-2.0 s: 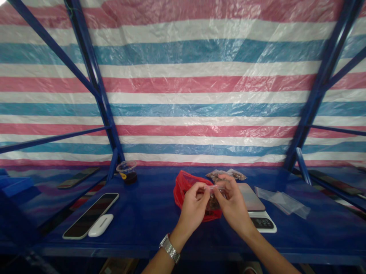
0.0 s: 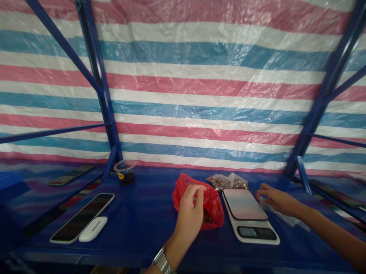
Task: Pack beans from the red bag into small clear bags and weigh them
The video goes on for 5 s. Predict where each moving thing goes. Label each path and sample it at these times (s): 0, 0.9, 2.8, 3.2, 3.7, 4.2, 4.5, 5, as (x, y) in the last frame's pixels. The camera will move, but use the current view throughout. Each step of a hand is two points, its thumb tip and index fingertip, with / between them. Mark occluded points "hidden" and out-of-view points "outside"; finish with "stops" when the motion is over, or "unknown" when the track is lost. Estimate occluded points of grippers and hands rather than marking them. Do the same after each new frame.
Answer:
red plastic bag of beans: (205, 204) (205, 204) (200, 202) (201, 198) (199, 196) (197, 202) stops
small clear zip bag: (265, 203) (204, 210) hidden (182, 190) (180, 191) (173, 189) (181, 187) (196, 199)
small clear scoop cup: hidden hidden hidden hidden (199, 194) (198, 194) (204, 189) (204, 192)
left hand: (201, 187)/(207, 192) (211, 206)/(212, 199) unknown
right hand: (263, 198)/(258, 201) (208, 207)/(203, 207) (212, 205)/(200, 194) (208, 202)/(197, 187) (204, 204)/(196, 186) (201, 202)/(197, 187) (205, 193)/(207, 181) (207, 196)/(205, 183)

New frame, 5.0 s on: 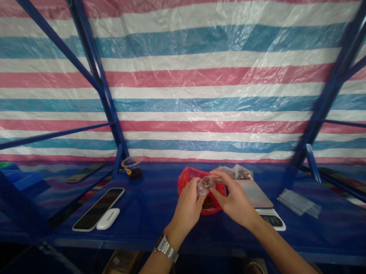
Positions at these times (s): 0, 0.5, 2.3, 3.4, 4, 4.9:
red plastic bag of beans: (196, 186) (196, 186) (202, 183) (201, 187) (205, 192) (205, 192)
small clear zip bag: (201, 190) (202, 192) (185, 189) hidden (189, 192) (200, 197)
small clear scoop cup: (208, 183) (206, 188) (201, 192) (201, 198) (204, 192) (205, 192)
left hand: (203, 191)/(204, 183) (209, 194)/(208, 184) (192, 195)/(188, 187) unknown
right hand: (211, 187)/(209, 174) (213, 192)/(196, 182) (208, 196)/(197, 188) (210, 203)/(197, 195) (206, 197)/(202, 187) (210, 194)/(195, 191)

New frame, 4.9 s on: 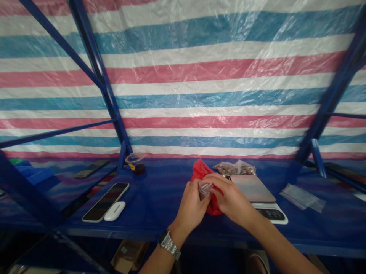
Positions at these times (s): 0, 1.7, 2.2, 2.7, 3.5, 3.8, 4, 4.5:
red plastic bag of beans: (206, 181) (203, 183) (205, 190) (208, 187) (207, 191) stops
small clear zip bag: (202, 191) hidden (187, 191) (191, 189) (189, 188) (189, 186) (191, 187) (198, 191)
small clear scoop cup: (207, 186) (210, 190) (210, 204) (210, 191) (209, 193) (209, 191) (207, 189) (203, 188)
right hand: (212, 188)/(198, 185) (219, 194)/(205, 189) (215, 203)/(203, 195) (219, 199)/(206, 191) (215, 204)/(203, 195) (214, 200)/(205, 188) (213, 196)/(206, 186) (210, 191)/(194, 183)

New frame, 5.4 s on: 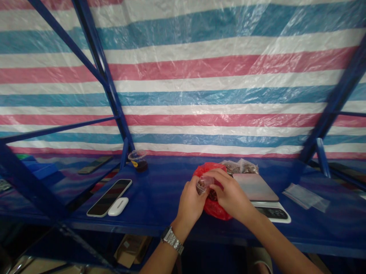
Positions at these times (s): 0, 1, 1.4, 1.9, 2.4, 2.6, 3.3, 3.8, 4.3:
small clear zip bag: (201, 186) (198, 187) (194, 183) (196, 184) (202, 187) (202, 186) (199, 179) (222, 172) (224, 194)
small clear scoop cup: (208, 181) (213, 188) (214, 186) (207, 179) (205, 183) (205, 182) (214, 181) hidden hidden
left hand: (207, 186)/(206, 185) (203, 192)/(201, 187) (202, 186)/(199, 183) (198, 183)/(199, 183) (204, 187)/(203, 183) (205, 187)/(203, 183) (201, 181)/(197, 170) (214, 184)/(202, 161) unknown
right hand: (214, 183)/(201, 179) (224, 191)/(210, 186) (219, 193)/(205, 183) (212, 183)/(204, 174) (214, 184)/(195, 178) (213, 182)/(197, 177) (209, 178)/(204, 178) (229, 160)/(228, 160) (225, 176)/(221, 168)

